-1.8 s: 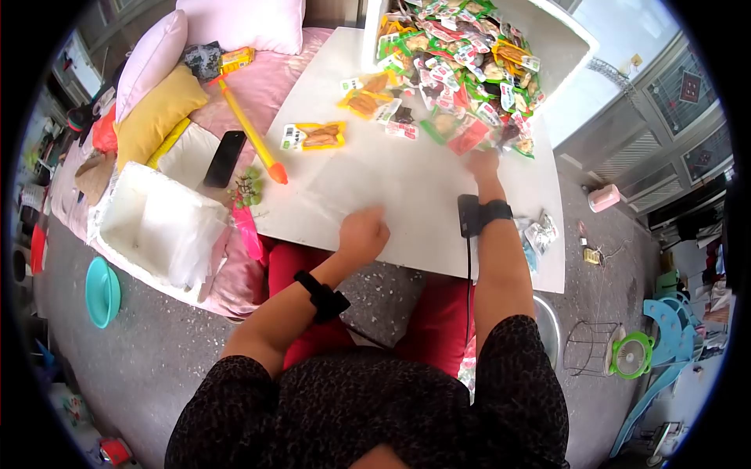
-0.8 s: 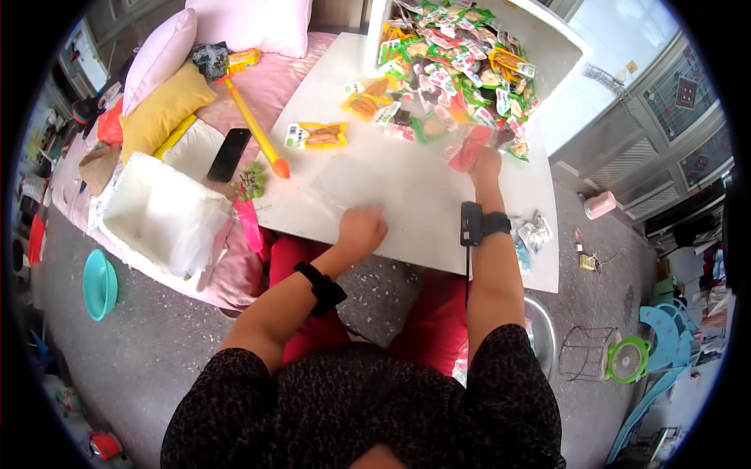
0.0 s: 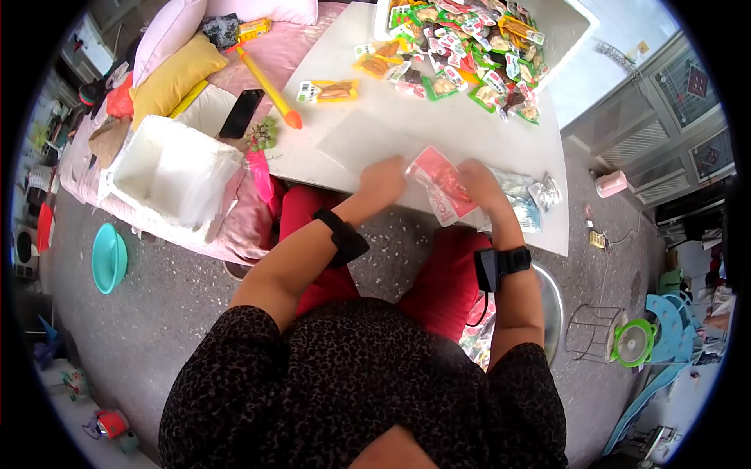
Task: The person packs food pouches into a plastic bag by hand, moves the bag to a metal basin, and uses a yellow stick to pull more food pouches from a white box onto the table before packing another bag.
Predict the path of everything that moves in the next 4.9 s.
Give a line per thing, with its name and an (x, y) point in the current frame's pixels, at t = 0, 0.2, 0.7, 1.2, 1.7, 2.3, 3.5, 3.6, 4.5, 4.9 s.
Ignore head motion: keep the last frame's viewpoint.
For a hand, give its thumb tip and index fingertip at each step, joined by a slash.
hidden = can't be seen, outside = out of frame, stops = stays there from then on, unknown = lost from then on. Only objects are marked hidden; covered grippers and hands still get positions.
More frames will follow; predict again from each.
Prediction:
clear plastic bag: (364, 145) (364, 146) (367, 150) (363, 155) (372, 154) (366, 147) (366, 150) (365, 150) (368, 157) (371, 162)
red food pouch: (441, 184) (441, 185) (439, 187) (420, 181) (397, 157) (375, 135) (374, 138) (373, 139) (379, 152) (379, 153)
red food pouch: hidden hidden hidden hidden hidden hidden (479, 110) (474, 126) (433, 191) (387, 170)
left hand: (400, 172)/(398, 169) (402, 175)/(398, 168) (406, 183)/(410, 173) (404, 184)/(413, 171) (411, 188)/(422, 174) (401, 183)/(402, 176) (398, 186)/(399, 180) (399, 186)/(397, 182) (412, 189)/(416, 182) (418, 197)/(426, 183)
right hand: (460, 175)/(459, 173) (459, 174)/(457, 172) (446, 172)/(442, 170) (440, 190)/(444, 188) (428, 171)/(427, 168) (464, 120)/(463, 115) (501, 115)/(500, 112) (500, 135)/(498, 128) (451, 195)/(445, 186) (424, 186)/(420, 191)

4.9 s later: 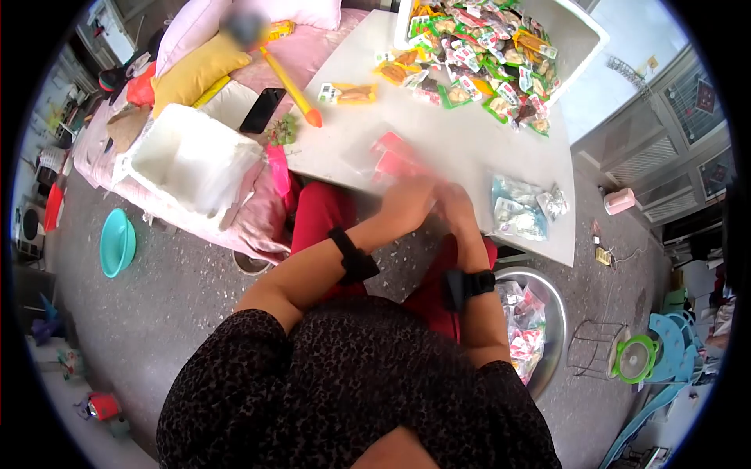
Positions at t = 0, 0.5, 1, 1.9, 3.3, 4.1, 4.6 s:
clear plastic bag: (387, 161) (388, 159) (391, 148) (383, 140) (385, 134) (382, 155) (385, 160)
red food pouch: (397, 150) (402, 150) (402, 141) (394, 128) (395, 124) (393, 143) (396, 144)
red food pouch: (401, 171) (382, 165) (383, 154) (379, 143) (376, 135) (373, 157) (375, 159)
red food pouch: hidden hidden hidden (465, 30) (459, 25) (443, 172) (420, 196)
left hand: (430, 196)/(438, 184) (415, 199)/(419, 191) (412, 189)/(413, 180) (411, 190)/(409, 184) (406, 188)/(406, 176) (413, 202)/(412, 185) (424, 204)/(432, 194)
right hand: (437, 188)/(432, 193) (443, 185)/(442, 191) (488, 130)/(486, 132) (476, 78)/(477, 79) (475, 34)/(479, 39) (473, 149)/(476, 141) (456, 207)/(448, 204)

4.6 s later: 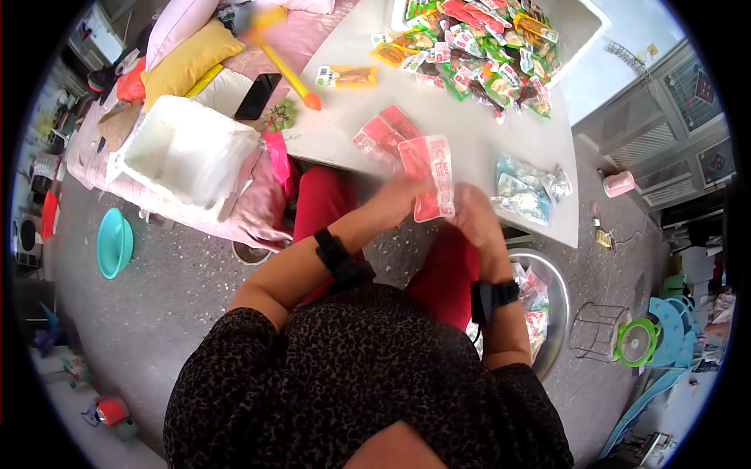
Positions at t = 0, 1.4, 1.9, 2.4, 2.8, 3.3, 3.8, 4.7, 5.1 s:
clear plastic bag: (390, 141) (399, 146) (395, 145) (398, 146) (425, 134) (453, 220) (552, 312) (518, 295) hidden
red food pouch: (427, 177) (426, 172) (396, 144) (398, 146) hidden hidden hidden hidden hidden
left hand: (432, 186)/(439, 175) (428, 185)/(433, 177) (424, 187)/(428, 178) (406, 192)/(414, 183) (422, 115)/(420, 109) (454, 192)/(457, 186) (372, 228)/(372, 229) (372, 227)/(370, 230) (349, 198)/(350, 195)
right hand: (464, 188)/(455, 185) (451, 176)/(445, 173) (429, 172)/(429, 169) (451, 178)/(451, 161) (475, 146)/(477, 143) (498, 231)/(500, 227) (557, 327)/(556, 329) (490, 338)/(492, 336) (508, 256)/(509, 253)

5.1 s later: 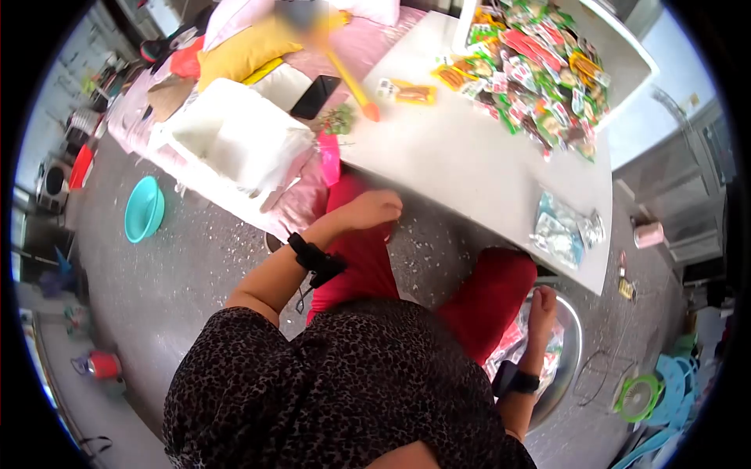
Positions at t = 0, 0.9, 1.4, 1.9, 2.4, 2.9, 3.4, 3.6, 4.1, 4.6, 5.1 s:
clear plastic bag: hidden (275, 156) (277, 163) (275, 160) (276, 142) (501, 223) (451, 180) (452, 179) (436, 166) (428, 162) (443, 147)
left hand: (396, 213)/(397, 210) (253, 143)/(247, 137) (260, 160)/(258, 158) (251, 149)/(250, 152) (277, 126)/(279, 130) (484, 200)/(492, 201) (406, 151)/(405, 150) (431, 162)/(428, 149) (462, 193)/(456, 189) (459, 183)/(456, 183) (456, 176)/(453, 171)
right hand: (535, 294)/(537, 291) (511, 273)/(514, 267) (509, 272)/(513, 267) (508, 272)/(512, 266) (508, 271)/(512, 264) (520, 250)/(510, 226) (490, 202)/(491, 197) (476, 192)/(480, 189) (469, 183)/(465, 182) (465, 179)/(463, 183) (473, 177)/(474, 179)

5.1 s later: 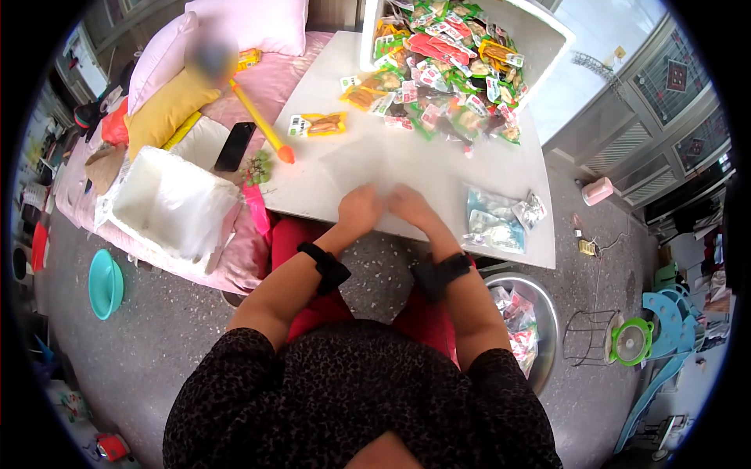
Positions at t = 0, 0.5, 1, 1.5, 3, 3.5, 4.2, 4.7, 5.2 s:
clear plastic bag: (358, 174) (354, 178) (356, 176) (363, 170) (364, 185) (361, 181) (359, 182) (370, 187) (361, 192)
dark food pouch: (459, 137) (459, 137) (442, 138) (450, 165) (373, 185) (368, 181) (370, 183) (371, 185) (359, 186)
dark food pouch: hidden hidden hidden (395, 110) (395, 110) (395, 110) (416, 148) (442, 223) (390, 214)
left hand: (375, 199)/(372, 195) (376, 202)/(376, 196) (377, 203)/(376, 199) (379, 207)/(376, 205) (400, 216)/(403, 208) (390, 213)/(390, 206) (387, 215)/(386, 212) (395, 210)/(393, 209) (400, 215)/(398, 214)
right hand: (392, 196)/(395, 197) (466, 142)/(475, 131) (453, 159)/(459, 148) (467, 184)/(465, 183) (414, 202)/(414, 200) (405, 136)/(407, 130) (452, 145)/(448, 143) (477, 230)/(472, 226) (423, 218)/(417, 216)

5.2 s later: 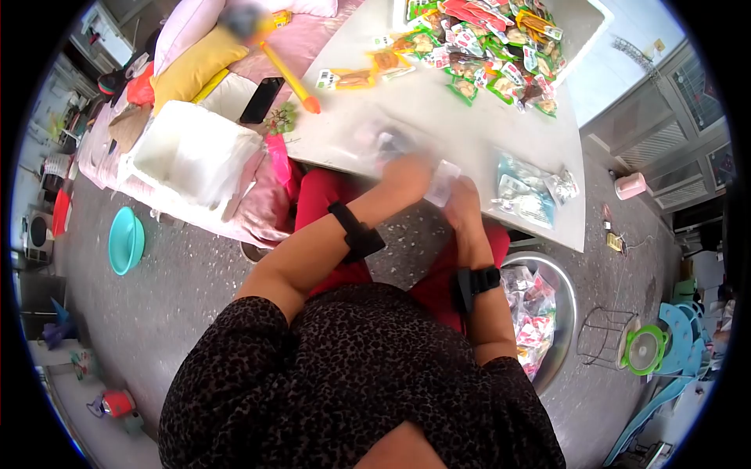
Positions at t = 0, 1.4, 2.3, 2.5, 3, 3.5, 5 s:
clear plastic bag: (387, 143) (384, 143) (386, 140) (387, 141) (374, 139) (383, 145) (394, 161)
dark food pouch: (417, 169) (375, 143) (375, 142) (375, 143) (360, 140) (375, 150) (373, 158)
dark food pouch: (533, 93) (533, 93) (531, 93) (533, 93) (463, 202) (451, 222) (417, 170)
left hand: (426, 168)/(424, 168) (421, 169)/(423, 158) (417, 173)/(416, 166) (418, 176)/(418, 168) (419, 173)/(426, 156) (421, 206)/(420, 203) (432, 202)/(431, 196)
right hand: (450, 176)/(445, 173) (498, 124)/(499, 123) (527, 98)/(541, 98) (535, 101)/(541, 99) (481, 202)/(478, 194) (487, 231)/(481, 222) (450, 192)/(448, 199)

